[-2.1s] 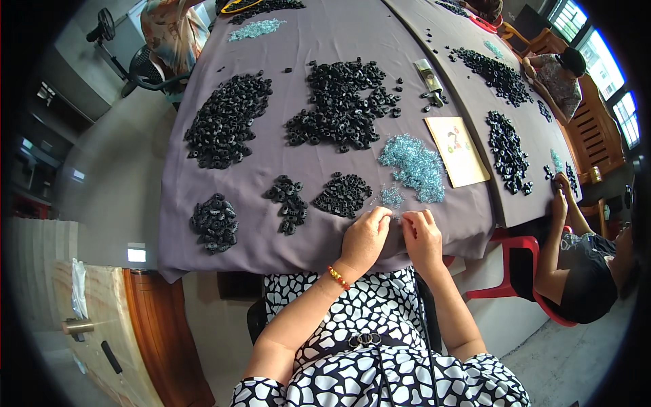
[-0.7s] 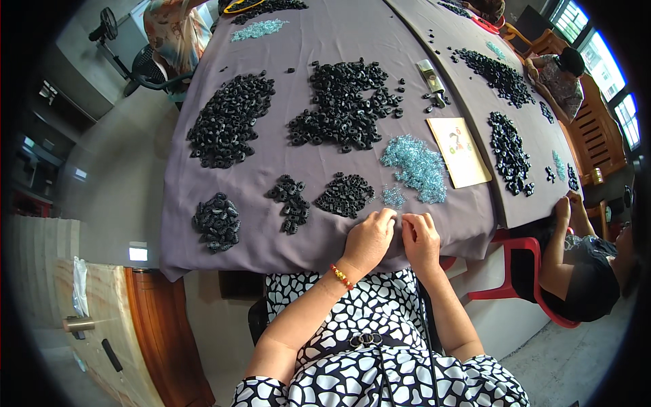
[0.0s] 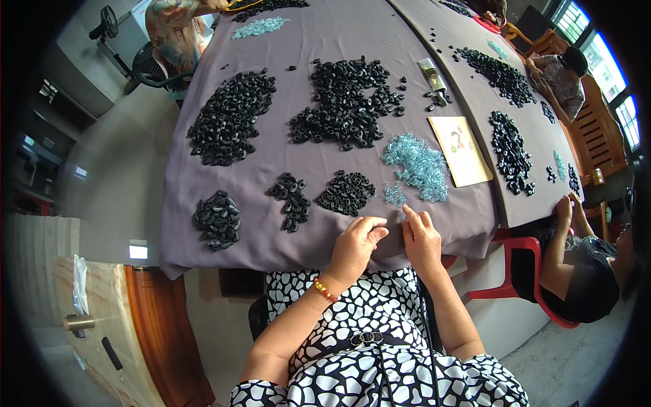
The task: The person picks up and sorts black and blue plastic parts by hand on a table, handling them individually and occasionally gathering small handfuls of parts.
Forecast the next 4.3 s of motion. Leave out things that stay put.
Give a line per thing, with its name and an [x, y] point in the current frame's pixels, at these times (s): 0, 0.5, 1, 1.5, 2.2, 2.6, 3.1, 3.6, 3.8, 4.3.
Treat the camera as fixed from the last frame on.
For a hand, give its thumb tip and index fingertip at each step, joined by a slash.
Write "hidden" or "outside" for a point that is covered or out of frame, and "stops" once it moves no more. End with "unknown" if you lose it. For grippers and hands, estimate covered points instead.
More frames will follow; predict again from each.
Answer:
tiny translucent blue plastic part: hidden hidden hidden hidden [381, 225] [367, 228] [366, 226] [362, 228] [358, 232] hidden
left hand: [384, 228]/[380, 220] [352, 224]/[352, 226] [353, 226]/[354, 228] [354, 227]/[354, 229] [343, 226]/[355, 224] [343, 227]/[350, 222] [347, 229]/[358, 228] [351, 231]/[356, 227] stops
right hand: [405, 220]/[407, 211] [403, 213]/[406, 209] [409, 209]/[408, 203] [406, 208]/[405, 205] [384, 224]/[386, 219] [371, 231]/[371, 223] [368, 231]/[369, 223] [365, 232]/[364, 225] stops

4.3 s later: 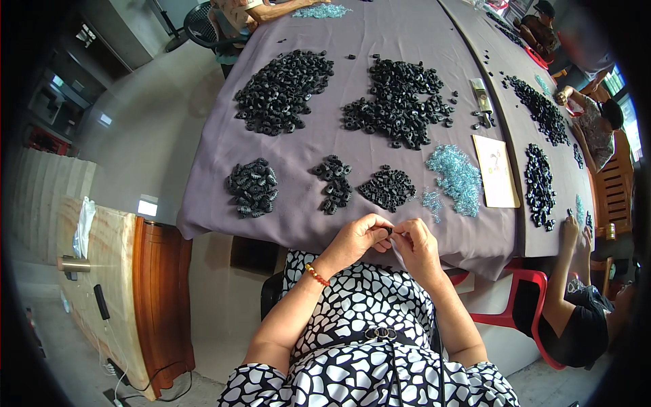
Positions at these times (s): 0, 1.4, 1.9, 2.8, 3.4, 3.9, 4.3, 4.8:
small black plastic insert: hidden hidden hidden [409, 194] [412, 203] [398, 219] [396, 222] [392, 223]
right hand: [397, 234]/[397, 226] [421, 199]/[420, 188] [418, 194]/[420, 191] [411, 193]/[413, 188] [411, 206]/[414, 197] [402, 219]/[401, 213] [398, 220]/[399, 217] [396, 224]/[396, 218]

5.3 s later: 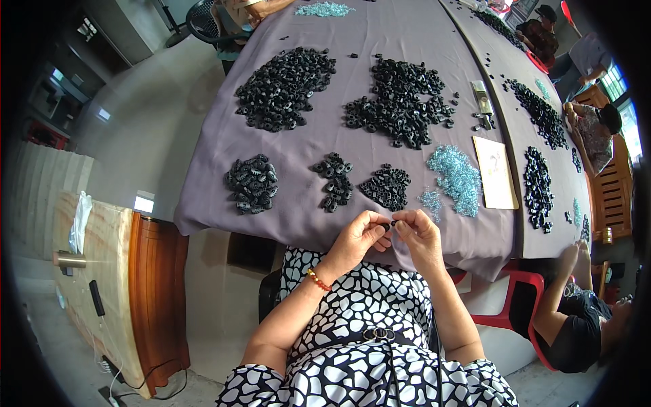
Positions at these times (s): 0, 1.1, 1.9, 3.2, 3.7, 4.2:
right hand: [397, 221]/[396, 215] [395, 221]/[392, 217] [394, 221]/[393, 219] [394, 220]/[396, 229] [391, 221]/[397, 233] [394, 219]/[396, 235]

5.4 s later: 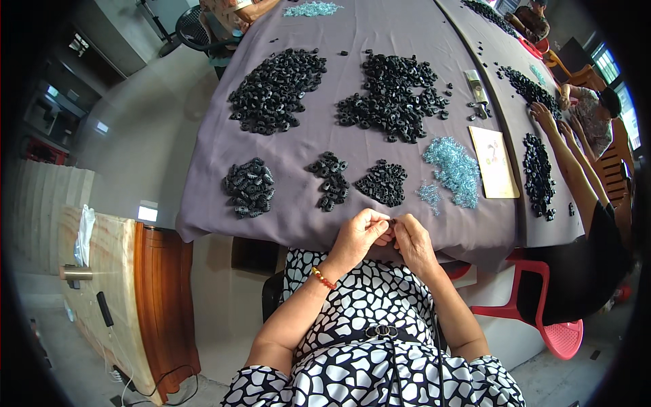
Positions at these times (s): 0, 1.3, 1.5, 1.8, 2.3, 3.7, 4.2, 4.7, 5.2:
black plastic shell piece: [392, 222] [388, 224] [388, 222] [388, 221] [388, 222] [386, 222] [384, 219] [376, 211] [371, 210]
left hand: [385, 218]/[388, 220] [387, 230]/[394, 211] [387, 227]/[394, 208] [387, 223]/[393, 206] [387, 226]/[393, 211] [388, 226]/[391, 213] [386, 223]/[390, 209] [375, 215]/[379, 200] [369, 215]/[374, 197]
right hand: [394, 222]/[395, 224] [385, 237]/[393, 223] [384, 237]/[394, 223] [385, 234]/[395, 222] [386, 233]/[396, 225] [385, 234]/[394, 223] [383, 230]/[391, 214] [388, 216]/[392, 219] [391, 215]/[392, 216]

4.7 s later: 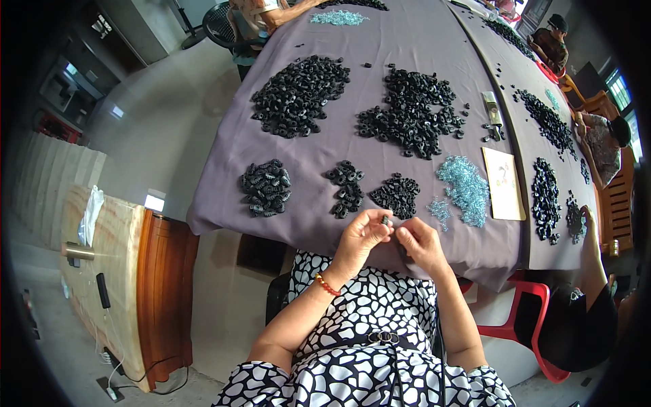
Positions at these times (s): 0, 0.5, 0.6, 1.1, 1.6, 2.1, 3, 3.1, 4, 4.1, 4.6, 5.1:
left hand: [386, 225]/[390, 212] [380, 225]/[386, 208] [379, 225]/[387, 210] [379, 228]/[392, 220] [384, 228]/[396, 221] [383, 231]/[396, 225] [388, 229]/[392, 231] [387, 226]/[394, 230] [389, 223]/[396, 214] [393, 227]/[398, 215] [400, 234]/[402, 221] [388, 224]/[383, 203]

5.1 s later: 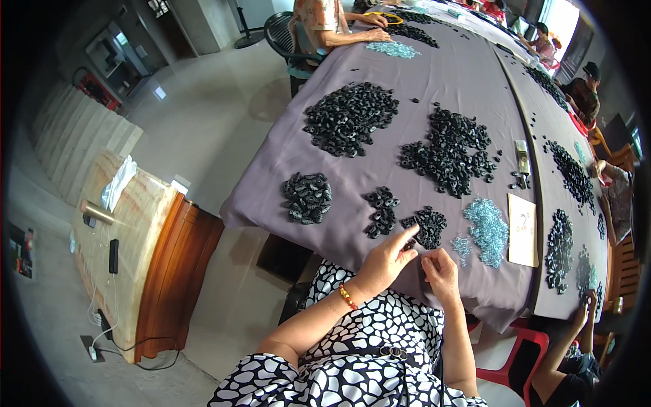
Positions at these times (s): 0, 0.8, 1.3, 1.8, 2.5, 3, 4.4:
left hand: [415, 250]/[414, 230] [323, 196]/[318, 183] [329, 195]/[320, 179] [317, 188]/[311, 179] [313, 185]/[307, 174] [309, 184]/[307, 178] [314, 177]/[295, 158]
right hand: [423, 256]/[425, 257] [424, 257]/[425, 258] [425, 257]/[425, 257] [425, 257]/[425, 257] [425, 257]/[425, 257] [425, 257]/[425, 257] [324, 221]/[341, 172]

